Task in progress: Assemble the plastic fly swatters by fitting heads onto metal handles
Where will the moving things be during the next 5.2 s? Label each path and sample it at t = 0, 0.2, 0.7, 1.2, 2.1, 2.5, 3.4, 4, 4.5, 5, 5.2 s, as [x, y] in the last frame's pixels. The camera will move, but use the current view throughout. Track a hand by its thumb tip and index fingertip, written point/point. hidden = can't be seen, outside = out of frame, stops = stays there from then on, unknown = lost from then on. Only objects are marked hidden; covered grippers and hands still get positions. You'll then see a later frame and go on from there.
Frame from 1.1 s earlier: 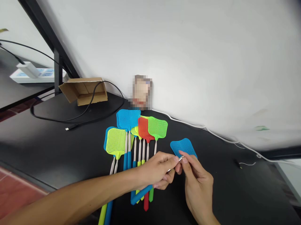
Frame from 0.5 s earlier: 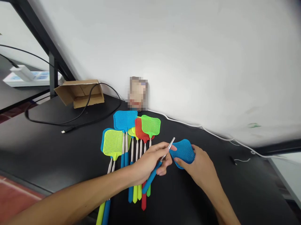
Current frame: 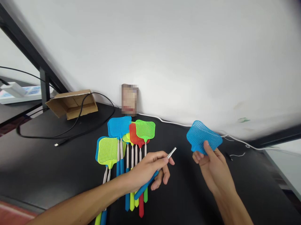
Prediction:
blue mesh swatter head: [202, 137] [203, 137] [196, 139] [196, 139] [195, 140] [194, 143] [201, 154] [193, 148] [144, 120] [146, 126] [146, 126]
metal handle with blue grip: [156, 173] [157, 177] [158, 177] [158, 177] [157, 179] [155, 180] [152, 181] [151, 180] [141, 161] [139, 162] [139, 162]
telescopic metal rod: [109, 176] [109, 176] [109, 176] [109, 176] [109, 176] [109, 176] [109, 176] [109, 176] [109, 176] [109, 176] [106, 188]
blue handle grip: [103, 218] [103, 218] [103, 218] [103, 218] [103, 218] [103, 218] [103, 218] [103, 218] [103, 218] [103, 218] outside
blue swatter with yellow grip: [105, 176] [105, 176] [105, 176] [105, 176] [105, 176] [105, 176] [105, 176] [105, 176] [105, 176] [105, 176] [102, 191]
left hand: [169, 158]/[173, 165] [172, 163]/[175, 172] [173, 165]/[176, 174] [173, 166]/[176, 174] [172, 165]/[179, 179] [172, 164]/[177, 178] [170, 170]/[171, 173] [167, 168]/[170, 163] [145, 141]/[145, 139] [105, 179]/[91, 192] [103, 195]/[94, 208]
right hand: [204, 141]/[205, 152] [202, 144]/[202, 151] [195, 148]/[195, 156] [195, 148]/[194, 157] [193, 150]/[194, 161] [189, 154]/[191, 167] [187, 160]/[193, 174] [182, 157]/[185, 171] [171, 161]/[169, 170] [166, 168]/[166, 174] [163, 171]/[161, 168]

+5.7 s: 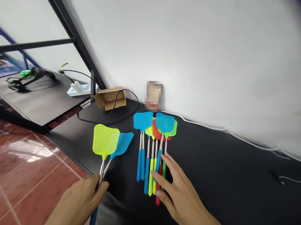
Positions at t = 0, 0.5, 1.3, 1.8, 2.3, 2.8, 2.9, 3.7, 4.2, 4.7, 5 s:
yellow mesh swatter head: [105, 140] [117, 126] [200, 136] [202, 138] [202, 134] [189, 122] [185, 116] [128, 73] [179, 100] [213, 125] [228, 146]
telescopic metal rod: [102, 173] [129, 178] [198, 159] [201, 160] [202, 156] [195, 155] [193, 151] [155, 105] [180, 147] [179, 159] [197, 159]
blue handle grip: [94, 216] outside [197, 196] [200, 200] [204, 196] [203, 188] [201, 182] [179, 175] [205, 167] [211, 171] [211, 171]
blue swatter with yellow grip: [105, 171] [138, 166] [197, 168] [191, 167] stops
left hand: [100, 185]/[99, 196] [153, 184]/[149, 194] [190, 161]/[187, 160] [167, 151]/[169, 149] [195, 149]/[190, 152] [201, 148]/[198, 156] [194, 140]/[194, 147] [156, 100]/[157, 106] [184, 130]/[187, 138] [190, 149]/[198, 151] [198, 161]/[201, 164]
right hand: [159, 190]/[152, 173] [188, 168]/[179, 161] [198, 159]/[202, 168] [201, 161]/[206, 171] [203, 159]/[208, 170] [196, 157]/[188, 157] [195, 158]/[187, 160] [182, 177]/[182, 186] [201, 155]/[212, 169] [209, 153]/[202, 155] [209, 156]/[206, 164]

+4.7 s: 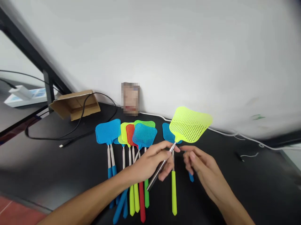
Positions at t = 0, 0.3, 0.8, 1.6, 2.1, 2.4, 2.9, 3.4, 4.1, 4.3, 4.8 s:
yellow mesh swatter head: [189, 124] [204, 142] [203, 149] [256, 136] [196, 143] [195, 143] [196, 144] [196, 144] [194, 142] [190, 140] [187, 135]
telescopic metal rod: [161, 166] [178, 162] [173, 172] [165, 172] [161, 175] [164, 171] [166, 169] [163, 164] [166, 175] [166, 176] [166, 178]
blue swatter with yellow grip: [173, 169] [173, 169] [173, 169] [173, 169] [173, 169] [173, 169] [176, 166] [174, 164] [164, 172] stops
left hand: [172, 152]/[179, 152] [180, 163]/[183, 165] [184, 165]/[183, 173] [175, 153]/[176, 164] [168, 147]/[171, 153] [169, 148]/[170, 150] [168, 152]/[170, 146] [166, 147]/[166, 143] [172, 151]/[175, 152] [174, 154]/[177, 153] [176, 156]/[179, 157]
right hand: [189, 152]/[184, 154] [189, 156]/[188, 163] [188, 156]/[183, 161] [233, 137]/[228, 141] [197, 146]/[209, 163] [199, 145]/[208, 160] [176, 161]/[180, 169] [175, 164]/[177, 172] [192, 148]/[204, 164] [192, 148]/[204, 152] [189, 141]/[199, 138]

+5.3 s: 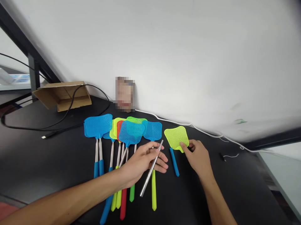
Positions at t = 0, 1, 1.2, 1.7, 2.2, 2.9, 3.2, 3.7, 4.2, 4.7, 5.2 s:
telescopic metal rod: [152, 168] [142, 140] [141, 138] [142, 138] [150, 137] [152, 141] [153, 143] [153, 144] [154, 144] [157, 139] [164, 148]
blue handle grip: [174, 162] [167, 158] [166, 160] [164, 162] [170, 160] [168, 164] [167, 167] [163, 164] [165, 171] [132, 180] [126, 188]
left hand: [161, 148]/[164, 149] [136, 124]/[137, 128] [134, 123]/[135, 126] [134, 124]/[135, 127] [145, 126]/[147, 133] [155, 136]/[154, 141] [155, 137]/[155, 142] [155, 139]/[156, 145] [157, 140]/[158, 146] [158, 142]/[155, 158] [163, 152]/[168, 156]
right hand: [182, 142]/[186, 145] [167, 158]/[169, 158] [166, 161]/[166, 160] [165, 161]/[165, 159] [168, 160]/[169, 156] [168, 161]/[167, 159] [166, 163]/[166, 161] [165, 163]/[165, 168] [166, 159]/[163, 166] [178, 145]/[186, 140] [180, 140]/[184, 135]

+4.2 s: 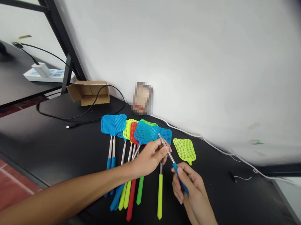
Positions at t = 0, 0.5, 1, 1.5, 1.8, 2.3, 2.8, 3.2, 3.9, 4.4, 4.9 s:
yellow mesh swatter head: [185, 149] [185, 149] [185, 149] [185, 149] [185, 149] [185, 149] [185, 149] [185, 149] [185, 154] [207, 150] [209, 150]
telescopic metal rod: [167, 150] [171, 146] [177, 156] [179, 164] [186, 167] [177, 166] [190, 171] [178, 168] [168, 155] [174, 160] [175, 166]
blue handle grip: [181, 179] [152, 180] [144, 184] [141, 187] [139, 188] [136, 187] [136, 190] [136, 188] [141, 181] [145, 181] [144, 183]
left hand: [172, 147]/[171, 153] [173, 148]/[168, 164] [176, 160]/[180, 165] [181, 167]/[177, 181] [182, 171]/[175, 185] [180, 167]/[175, 181] [180, 175]/[174, 190] [180, 169]/[176, 183] [172, 153]/[175, 160] [177, 157]/[181, 164] [179, 167]/[181, 174]
right hand: [178, 167]/[174, 174] [189, 155]/[196, 152] [192, 151]/[195, 146] [187, 159]/[181, 162] [204, 157]/[199, 160] [183, 162]/[178, 163] [216, 158]/[215, 160] [185, 163]/[180, 165] [181, 154]/[192, 151] [206, 157]/[205, 160] [205, 160]/[202, 166]

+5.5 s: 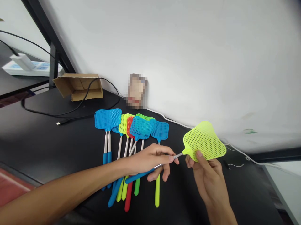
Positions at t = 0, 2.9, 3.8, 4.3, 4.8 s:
yellow mesh swatter head: [203, 142] [179, 126] [158, 125] stops
telescopic metal rod: [170, 160] [162, 153] [153, 151] [148, 155] [148, 155]
blue swatter with yellow grip: [158, 175] [158, 175] [158, 175] [158, 175] [147, 171]
pair of blue fly swatters: [108, 146] [108, 146] [108, 146] [108, 146] [95, 146]
left hand: [176, 158]/[179, 167] [168, 141]/[170, 150] [156, 139]/[154, 140] [108, 157]/[102, 152] [93, 151]/[89, 157]
right hand: [197, 152]/[196, 160] [212, 155]/[197, 147] [166, 151]/[161, 150] [159, 154]/[156, 151] [144, 169]/[144, 158]

